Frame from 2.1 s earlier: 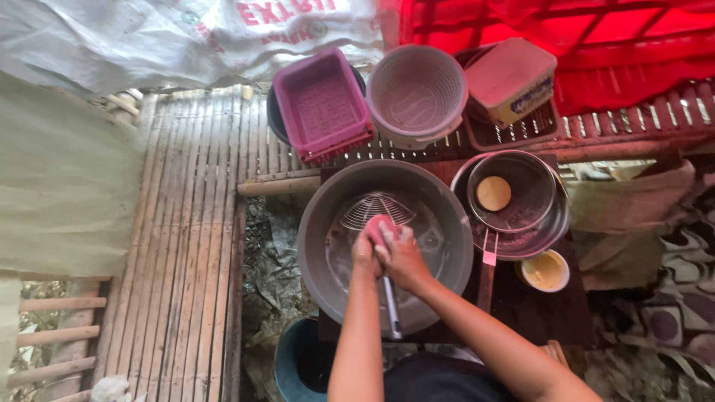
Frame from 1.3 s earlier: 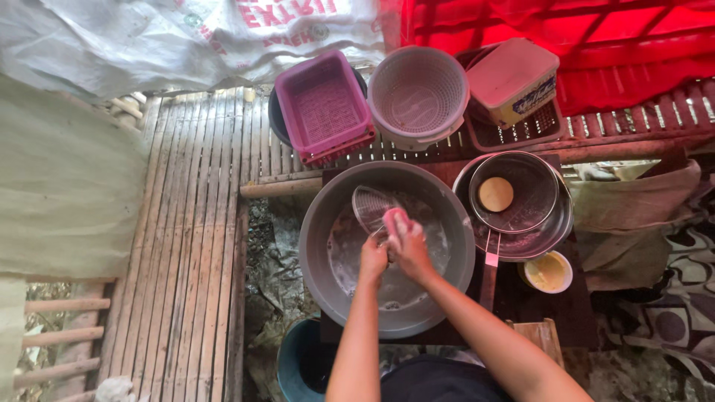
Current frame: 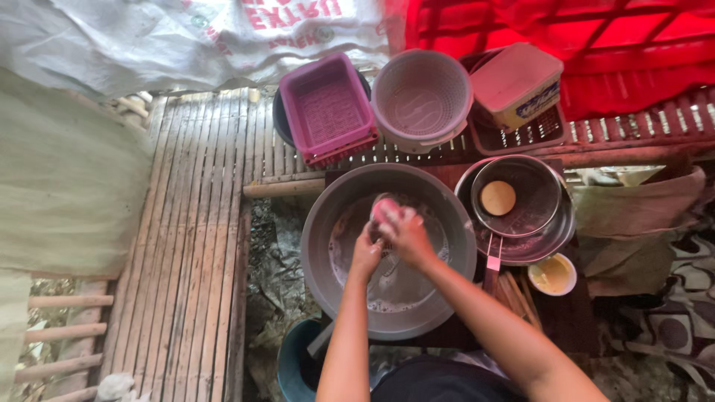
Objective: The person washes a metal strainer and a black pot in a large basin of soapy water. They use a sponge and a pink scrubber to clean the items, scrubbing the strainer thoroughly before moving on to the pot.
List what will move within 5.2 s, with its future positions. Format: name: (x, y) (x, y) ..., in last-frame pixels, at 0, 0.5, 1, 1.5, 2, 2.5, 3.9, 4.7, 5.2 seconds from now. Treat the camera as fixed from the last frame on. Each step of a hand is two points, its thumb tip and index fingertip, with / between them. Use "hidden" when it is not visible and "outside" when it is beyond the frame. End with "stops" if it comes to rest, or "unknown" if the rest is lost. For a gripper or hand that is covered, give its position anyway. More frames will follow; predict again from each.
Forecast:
wire spider strainer with metal handle: (382, 218) (388, 221) (370, 223) (373, 234) (360, 232) (374, 211) (407, 246) (365, 274) (378, 272)
pink scrub brush: (385, 212) (394, 192) (415, 204) (417, 227) (395, 233) (370, 240) (378, 218) (417, 229) (374, 218)
left hand: (386, 237)/(382, 217) (392, 237)/(390, 222) (397, 243)/(404, 225) (361, 249)/(364, 251) (342, 245)/(336, 235) (347, 227)/(345, 212) (389, 251)/(383, 226) (344, 245)/(345, 237) (358, 222)/(355, 214)
right hand: (383, 230)/(385, 210) (392, 201)/(395, 180) (403, 217)/(410, 204) (409, 229)/(412, 227) (391, 237)/(393, 225) (373, 251)/(372, 236) (378, 236)/(384, 206) (413, 241)/(424, 219) (375, 240)/(380, 211)

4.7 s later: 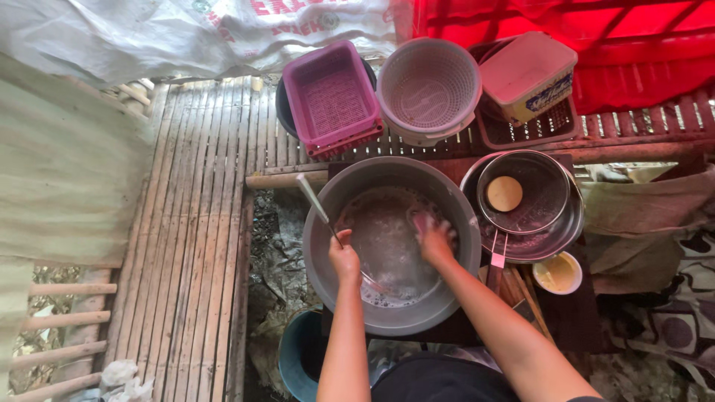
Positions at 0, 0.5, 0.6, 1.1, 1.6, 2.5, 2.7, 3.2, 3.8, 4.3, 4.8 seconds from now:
wire spider strainer with metal handle: (369, 268) (382, 266) (387, 272) (393, 273) (397, 268) (377, 245) (376, 239) (369, 250) (360, 225) (374, 227) (384, 226)
pink scrub brush: (422, 224) (380, 213) (375, 200) (397, 169) (404, 169) (378, 226) (403, 224) (426, 231) (390, 217) (399, 205) (419, 219)
left hand: (348, 239)/(350, 231) (364, 216)/(361, 208) (372, 215)/(369, 206) (391, 219)/(391, 211) (387, 213)/(390, 212) (333, 197)/(344, 195) (330, 212)/(346, 203) (356, 228)/(354, 221) (370, 233)/(365, 220) (379, 238)/(377, 224) (382, 259)/(388, 243)
right hand: (418, 237)/(429, 215) (380, 235)/(386, 206) (373, 224)/(377, 197) (391, 197)/(387, 170) (405, 170)/(407, 152) (379, 245)/(385, 217) (396, 232)/(406, 211) (415, 245)/(428, 222) (392, 229)/(396, 207) (394, 218)/(398, 199) (414, 228)/(421, 209)

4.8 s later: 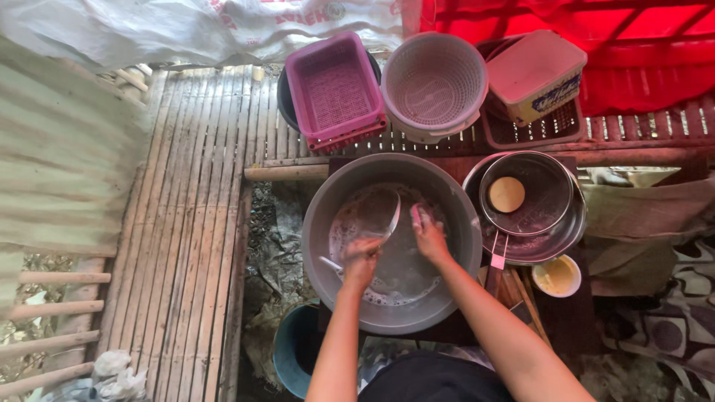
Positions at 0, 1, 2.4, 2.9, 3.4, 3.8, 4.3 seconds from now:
wire spider strainer with metal handle: (384, 223) (395, 214) (407, 213) (384, 206) (387, 204) (386, 202) (400, 209)
pink scrub brush: (419, 217) (389, 236) (395, 186) (385, 226) (398, 220) (399, 219) (401, 203)
left hand: (381, 256)/(387, 240) (385, 249)/(388, 245) (396, 258)/(400, 256) (375, 248)/(381, 244) (377, 245)/(382, 241) (376, 245)/(381, 241) (392, 251)/(396, 246)
right hand: (414, 226)/(422, 207) (388, 257)/(390, 234) (388, 208)/(390, 183) (385, 250)/(379, 229) (398, 240)/(394, 221) (397, 244)/(394, 223) (395, 223)/(396, 204)

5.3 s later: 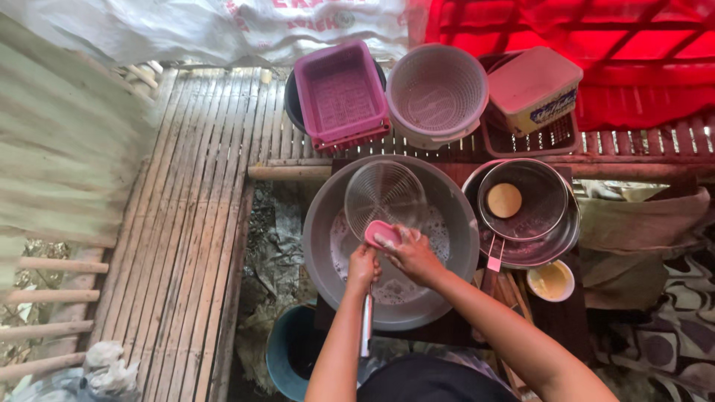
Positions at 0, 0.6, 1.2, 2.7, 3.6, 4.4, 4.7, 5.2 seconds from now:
wire spider strainer with metal handle: (384, 204) (363, 203) (377, 212) (399, 216) (383, 223) (376, 229) (376, 228) (383, 220)
pink scrub brush: (382, 234) (419, 222) (392, 230) (382, 210) (428, 203) (422, 246) stops
left hand: (374, 247)/(377, 247) (361, 242)/(363, 240) (370, 252)/(360, 233) (386, 258)/(382, 226) (373, 252)/(366, 232) (374, 255)/(370, 246) (379, 252)/(351, 235) (397, 252)/(395, 232)
right hand: (386, 258)/(377, 239) (411, 238)/(419, 216) (392, 251)/(389, 229) (381, 218)/(386, 206) (414, 216)/(422, 196) (490, 206)/(512, 182) (492, 207)/(509, 188) (495, 211)/(501, 206)

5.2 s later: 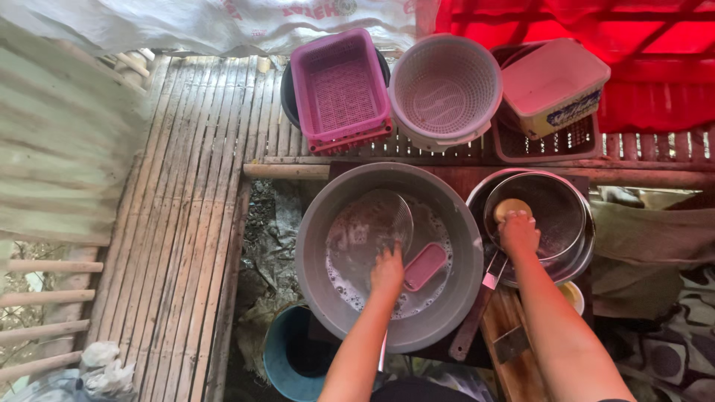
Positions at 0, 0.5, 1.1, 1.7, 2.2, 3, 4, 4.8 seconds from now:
wire spider strainer with metal handle: (382, 229) (365, 229) (387, 216) (399, 232) (415, 238) (403, 233) (402, 215) (404, 210)
round yellow sponge: (512, 212) (412, 223) (395, 223) (404, 208) (435, 190) (436, 212) (430, 233) (395, 229)
left hand: (396, 262)/(395, 241) (382, 252)/(378, 233) (401, 261)/(403, 240) (402, 257)/(406, 240) (413, 262)/(416, 243) (400, 242)/(402, 221) (415, 263)/(409, 251) (376, 235)/(375, 220)
right hand: (501, 221)/(508, 216) (418, 240)/(421, 235) (395, 224)/(396, 217) (398, 217)/(402, 197) (434, 182)/(429, 180) (436, 206)/(425, 198) (431, 219)/(430, 221) (395, 237)/(394, 222)

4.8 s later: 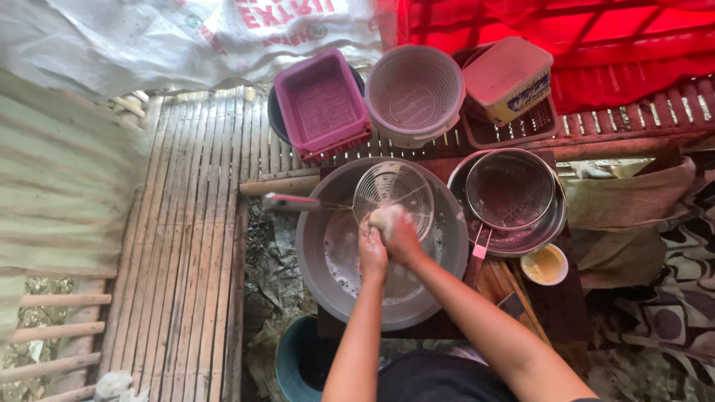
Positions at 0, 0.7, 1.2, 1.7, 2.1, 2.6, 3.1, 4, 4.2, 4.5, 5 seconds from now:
wire spider strainer with metal handle: (391, 202) (398, 217) (409, 230) (400, 230) (404, 231) (405, 240) (404, 250) (393, 247) (394, 258) (364, 248) (370, 254)
round yellow sponge: (384, 219) (375, 217) (387, 205) (416, 197) (382, 223) (378, 202) (383, 189) (405, 191) (413, 173) (416, 160) (426, 167)
left hand: (368, 228)/(365, 214) (370, 227)/(368, 214) (385, 251)/(380, 222) (378, 244)/(373, 216) (371, 226)/(378, 222) (373, 231)/(362, 207) (374, 230)/(377, 204) (385, 216)/(384, 207) (390, 216)/(386, 218) (389, 217)/(387, 215) (389, 227)/(388, 229)
right hand: (385, 227)/(383, 214) (372, 228)/(371, 209) (387, 207)/(385, 196) (416, 205)/(411, 193) (376, 237)/(379, 219) (370, 211)/(374, 192) (380, 186)/(376, 181) (436, 163)/(408, 175) (434, 155)/(416, 157) (402, 162)/(416, 151) (415, 160)/(417, 161)

